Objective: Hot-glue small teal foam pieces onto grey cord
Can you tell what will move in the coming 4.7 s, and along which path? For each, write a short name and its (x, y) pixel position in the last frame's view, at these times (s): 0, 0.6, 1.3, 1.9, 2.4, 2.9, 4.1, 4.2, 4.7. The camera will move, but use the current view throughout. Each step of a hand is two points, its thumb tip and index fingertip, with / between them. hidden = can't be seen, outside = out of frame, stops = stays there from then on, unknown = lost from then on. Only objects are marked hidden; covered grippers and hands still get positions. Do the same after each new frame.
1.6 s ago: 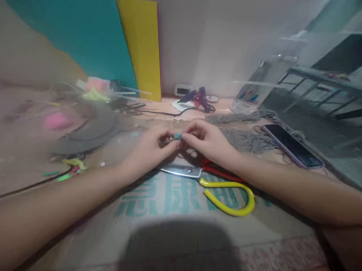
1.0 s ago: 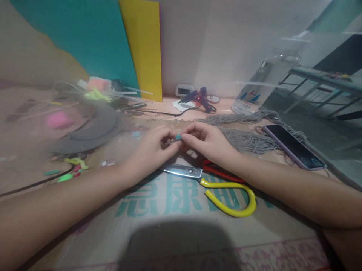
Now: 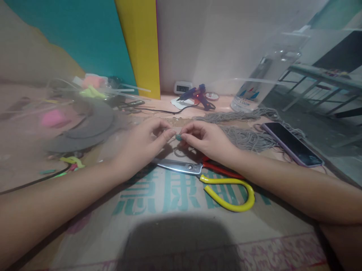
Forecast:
small teal foam piece: (179, 138) (177, 142) (180, 136) (180, 137) (181, 136) (181, 139) (206, 103) (213, 95) (191, 127)
grey cord: (179, 151) (178, 152) (178, 149) (179, 150) (180, 150) (184, 152) (178, 132) (182, 132) (183, 142)
left hand: (176, 130)/(171, 135) (174, 129)/(170, 134) (172, 135)/(173, 144) (178, 136)/(174, 140) (178, 138)/(178, 142) (180, 142)/(178, 146) (166, 125)/(165, 119) (168, 126)/(167, 121) (171, 132)/(170, 126)
right hand: (180, 136)/(182, 136) (179, 141)/(180, 141) (181, 135)/(184, 136) (182, 137)/(184, 136) (182, 134)/(182, 135) (181, 137)/(182, 138) (206, 98)/(208, 103) (216, 88)/(217, 94) (192, 121)/(192, 124)

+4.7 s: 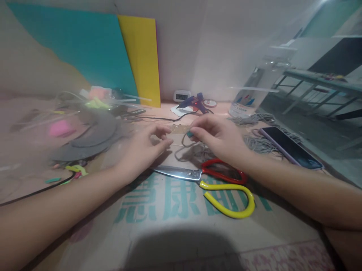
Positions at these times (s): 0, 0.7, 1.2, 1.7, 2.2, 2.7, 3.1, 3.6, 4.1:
small teal foam piece: (189, 134) (183, 147) (182, 149) (179, 140) (183, 140) (178, 142) (175, 139) (178, 143) (179, 144)
grey cord: (182, 149) (182, 156) (184, 157) (181, 153) (180, 152) (182, 155) (181, 150) (181, 154) (182, 156)
left hand: (171, 140)/(169, 134) (183, 147)/(180, 149) (179, 148)/(176, 152) (175, 142)/(172, 147) (176, 136)/(177, 144) (178, 141)/(172, 151) (174, 138)/(170, 147) (178, 143)/(172, 151) (178, 143)/(172, 152)
right hand: (190, 129)/(191, 132) (185, 143)/(183, 145) (185, 142)/(181, 146) (183, 141)/(184, 144) (186, 138)/(188, 143) (182, 142)/(182, 138) (180, 149)/(180, 148) (183, 144)/(183, 144) (180, 148)/(182, 147)

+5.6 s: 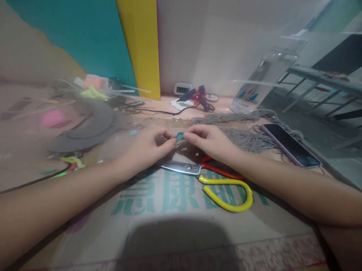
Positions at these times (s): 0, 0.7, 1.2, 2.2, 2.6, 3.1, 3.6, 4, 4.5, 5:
small teal foam piece: (180, 136) (180, 140) (179, 142) (178, 138) (179, 144) (181, 138) (179, 138) (179, 139) (176, 134) (181, 135)
right hand: (181, 136)/(182, 141) (181, 142)/(181, 144) (181, 139)/(182, 143) (183, 138)/(184, 142) (183, 141)/(181, 142) (184, 136)/(183, 140) (181, 142)/(182, 140) (183, 138)/(182, 142) (190, 127)/(195, 128) (182, 139)/(182, 140)

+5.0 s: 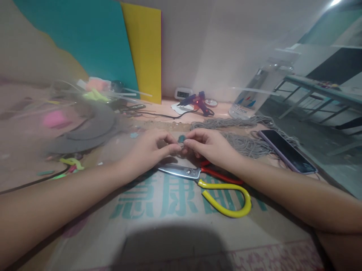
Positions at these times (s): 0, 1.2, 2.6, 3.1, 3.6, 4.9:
small teal foam piece: (182, 139) (176, 136) (174, 134) stops
blue hot glue gun: (197, 101) (197, 101) (216, 133) (212, 141) stops
left hand: (182, 146)/(176, 149) (174, 135)/(170, 143) (172, 134)/(168, 141) stops
right hand: (183, 142)/(182, 144) (191, 132)/(198, 136) (202, 144)/(205, 144) (202, 148)/(209, 150) stops

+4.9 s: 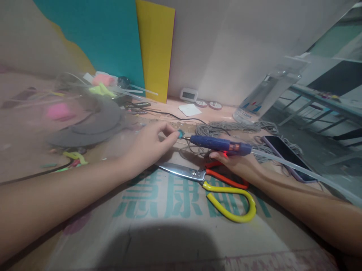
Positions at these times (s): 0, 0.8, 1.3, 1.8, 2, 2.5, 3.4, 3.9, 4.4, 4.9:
small teal foam piece: (180, 134) (180, 134) (179, 134) (180, 136) (180, 136) (180, 136) (181, 138) (183, 142) (187, 137) (184, 139)
blue hot glue gun: (219, 145) (220, 144) (221, 143) (217, 103) (216, 92) (206, 102) stops
left hand: (179, 133)/(174, 140) (178, 133)/(173, 141) (178, 133)/(172, 142) (180, 135)/(174, 142) (181, 135)/(173, 143) (179, 135)/(173, 142) (181, 138)/(174, 144) (183, 142)/(176, 148) (186, 142)/(182, 146) (184, 143)/(179, 150)

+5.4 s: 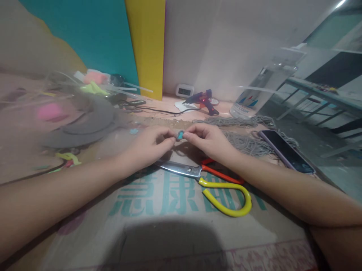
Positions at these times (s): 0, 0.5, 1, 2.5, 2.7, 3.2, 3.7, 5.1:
left hand: (177, 139)/(178, 144) (179, 138)/(174, 147) (178, 139)/(172, 147) (175, 133)/(179, 130) (175, 135)/(176, 131) (173, 135)/(174, 133) (173, 134)/(175, 129) (175, 134)/(178, 127)
right hand: (182, 136)/(184, 139) (183, 132)/(184, 139) (183, 137)/(184, 139) (186, 130)/(187, 134) (186, 130)/(186, 134) (186, 130)/(186, 134) (185, 131)/(186, 135) (184, 132)/(185, 136)

